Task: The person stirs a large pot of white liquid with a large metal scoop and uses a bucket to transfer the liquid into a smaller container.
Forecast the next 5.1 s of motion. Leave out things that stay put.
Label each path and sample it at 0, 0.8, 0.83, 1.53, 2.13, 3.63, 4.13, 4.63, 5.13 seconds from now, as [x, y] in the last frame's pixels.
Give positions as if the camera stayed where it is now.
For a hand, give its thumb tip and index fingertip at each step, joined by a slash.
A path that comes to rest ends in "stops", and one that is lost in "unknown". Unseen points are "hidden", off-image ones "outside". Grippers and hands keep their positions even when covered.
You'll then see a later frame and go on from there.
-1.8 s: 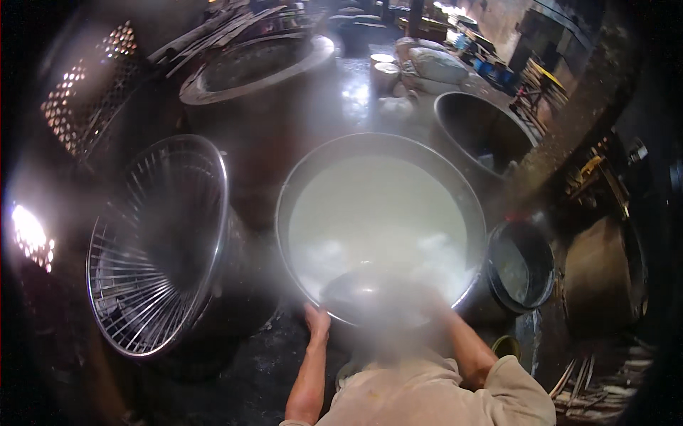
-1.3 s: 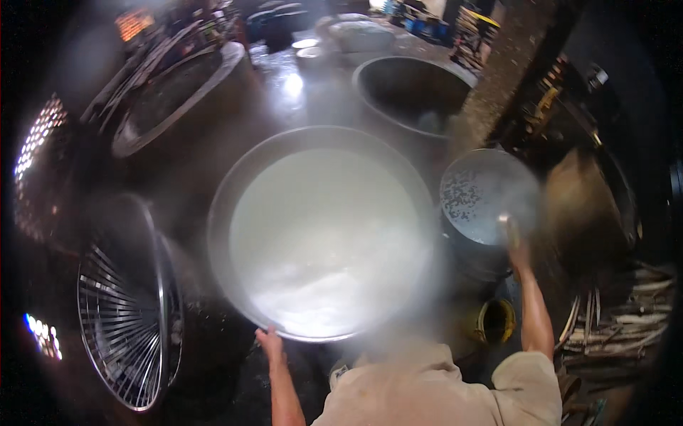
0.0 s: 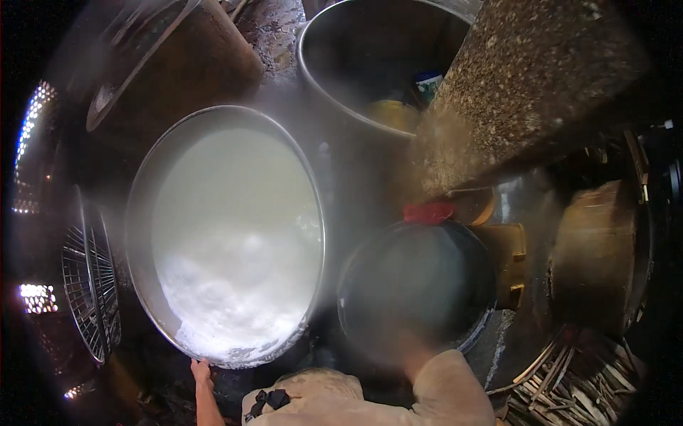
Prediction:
large metal scoop with wooden handle: [403, 293] [425, 289] [420, 290] [219, 269] [246, 250] [409, 283] [412, 290] [397, 299] [216, 283]
left hand: [204, 359]/[198, 353] [208, 354]/[210, 357] [208, 354]/[210, 359] [196, 337]/[197, 338] [195, 336]/[195, 336] [199, 355]/[194, 352] [205, 353]/[200, 349] [206, 354]/[208, 360] [206, 349]/[205, 347]
right hand: [390, 303]/[389, 306] [440, 352]/[445, 353] [440, 355]/[444, 355] [246, 324]/[247, 322] [278, 294]/[280, 294] [382, 311]/[385, 310] [434, 333]/[436, 334] [428, 371]/[429, 369] [252, 343]/[253, 343]

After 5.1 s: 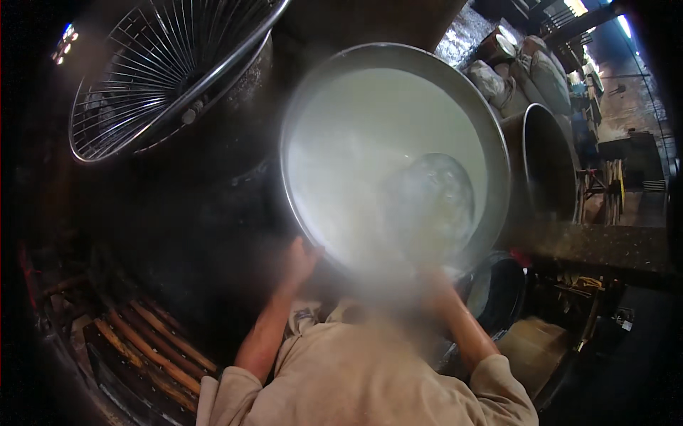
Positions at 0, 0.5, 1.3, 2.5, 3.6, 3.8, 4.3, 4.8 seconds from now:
large metal scoop with wooden handle: [429, 208] [390, 186] [511, 291] [455, 292] [431, 222] [400, 187] [390, 171] [426, 183]
left hand: [320, 248]/[306, 244] [324, 249]/[309, 237] [319, 259]/[307, 256] [298, 254]/[295, 258] [287, 255]/[279, 250] [259, 247]/[252, 242] [255, 267]/[249, 263] [300, 234]/[299, 229]
right hand: [419, 273]/[422, 273] [377, 237]/[378, 237] [505, 324]/[512, 323] [442, 315]/[442, 317] [424, 280]/[427, 282] [388, 243]/[390, 246] [377, 220]/[378, 220] [425, 227]/[426, 226]

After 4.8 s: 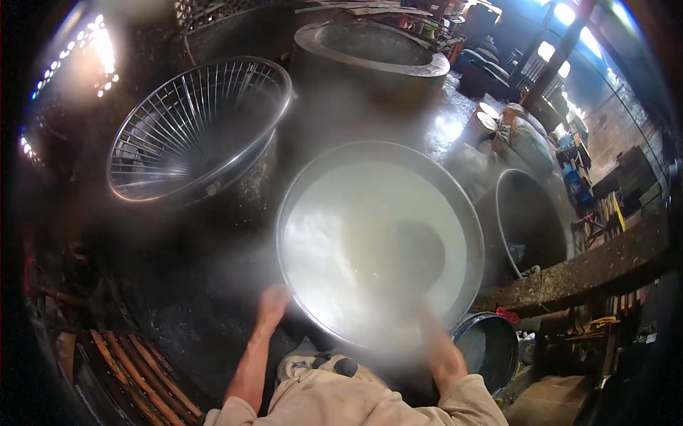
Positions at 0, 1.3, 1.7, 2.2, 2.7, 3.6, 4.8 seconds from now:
large metal scoop with wooden handle: [403, 259] [197, 248] [146, 278] [164, 266] [232, 228] [391, 188] [338, 274]
left hand: [288, 294]/[288, 291] [211, 304]/[220, 298] [164, 319]/[172, 312] [169, 312]/[174, 307] [223, 288]/[223, 280] [359, 260]/[362, 252] [239, 255]/[242, 252]
right hand: [405, 298]/[406, 297] [438, 330]/[438, 321] [336, 337]/[341, 336] [289, 192]/[301, 182] [651, 149]/[631, 99] [373, 273]/[368, 271] [371, 261]/[374, 259]

